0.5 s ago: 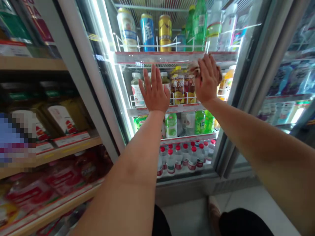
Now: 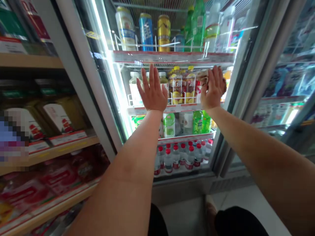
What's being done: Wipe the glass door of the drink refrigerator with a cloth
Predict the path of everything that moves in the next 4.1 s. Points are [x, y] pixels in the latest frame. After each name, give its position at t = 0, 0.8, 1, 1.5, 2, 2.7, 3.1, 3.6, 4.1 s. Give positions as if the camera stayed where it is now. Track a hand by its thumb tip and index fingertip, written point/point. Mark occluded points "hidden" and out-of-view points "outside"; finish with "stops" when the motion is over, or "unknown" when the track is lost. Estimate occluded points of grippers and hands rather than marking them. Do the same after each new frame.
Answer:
brown and white cloth: [212, 81] [227, 110] [224, 94] [206, 108] [207, 97] [169, 95] [169, 94] [180, 75] [174, 67]
left hand: [163, 87]/[156, 67] [160, 93]/[157, 75] [150, 105]/[146, 90] [154, 121]/[155, 109] [156, 109]/[155, 96] [152, 93]/[153, 75] [152, 93]/[153, 75] [149, 84]/[148, 64] [144, 74]/[143, 51]
right hand: [202, 88]/[201, 71] [221, 108]/[225, 96] [218, 99]/[224, 83] [197, 112]/[199, 99] [201, 102]/[201, 88] [168, 100]/[159, 87] [169, 96]/[157, 85] [176, 84]/[170, 65] [174, 73]/[166, 54]

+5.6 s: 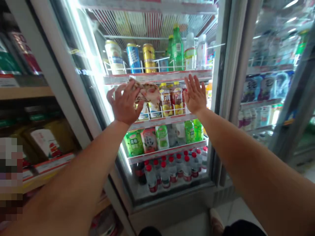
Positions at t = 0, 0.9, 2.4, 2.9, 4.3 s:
brown and white cloth: [140, 93] [166, 87] [126, 77] [173, 90] [178, 99]
left hand: [145, 99]/[141, 89] [173, 90]/[172, 74] [137, 82]/[126, 63] [179, 99]/[183, 85] [183, 106]/[189, 94]

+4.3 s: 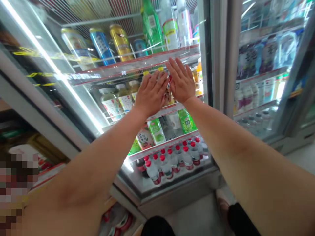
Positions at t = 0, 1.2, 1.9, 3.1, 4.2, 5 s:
brown and white cloth: [158, 88] [132, 92] [105, 89] [147, 112] [137, 137] [152, 111]
left hand: [166, 96]/[170, 80] [143, 98]/[139, 79] [120, 94]/[114, 73] [156, 118]/[164, 106] [145, 138]/[150, 128] [159, 114]/[160, 101]

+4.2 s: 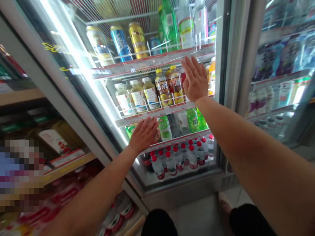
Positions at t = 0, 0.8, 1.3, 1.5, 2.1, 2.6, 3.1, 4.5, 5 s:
brown and white cloth: [148, 131] [164, 107] [168, 92] [154, 60] [165, 90] [115, 79] [118, 108] [140, 85] [163, 81]
left hand: [155, 132]/[160, 123] [170, 110]/[173, 97] [174, 101]/[182, 89] [167, 73]/[162, 48] [171, 99]/[177, 85] [129, 83]/[115, 65] [128, 114]/[126, 98] [150, 91]/[147, 72] [171, 88]/[172, 71]

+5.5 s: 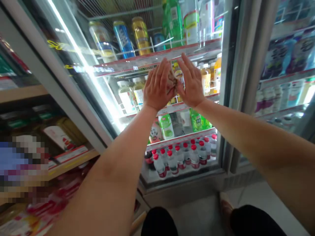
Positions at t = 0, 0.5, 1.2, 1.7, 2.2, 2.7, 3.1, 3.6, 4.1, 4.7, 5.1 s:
brown and white cloth: [166, 77] [166, 82] [163, 92] [158, 48] [137, 77] [136, 80] [175, 54] [156, 107] [193, 67] [216, 52] [217, 83]
left hand: [172, 85]/[168, 66] [168, 91]/[174, 78] [131, 110]/[126, 94] stops
right hand: [178, 84]/[173, 64] [165, 96]/[158, 82] [165, 105]/[155, 95] [155, 68]/[148, 52] [137, 92]/[129, 88] [140, 92]/[130, 91] [172, 67]/[165, 61] [159, 117]/[152, 118] [188, 78]/[181, 71] [207, 65]/[201, 59] [211, 92]/[207, 86]

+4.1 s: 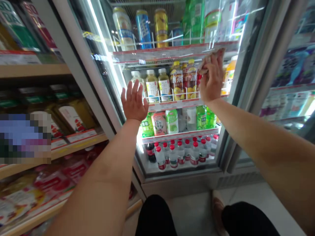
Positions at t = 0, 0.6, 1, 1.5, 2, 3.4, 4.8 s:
brown and white cloth: [212, 64] [235, 53] [231, 83] [175, 107] [180, 71] [161, 95] [216, 75]
right hand: [205, 75]/[199, 67] [224, 64]/[219, 58] [223, 91]/[220, 85] [174, 114]/[166, 114] [179, 85]/[171, 81] [160, 104]/[152, 105] [210, 85]/[206, 76]

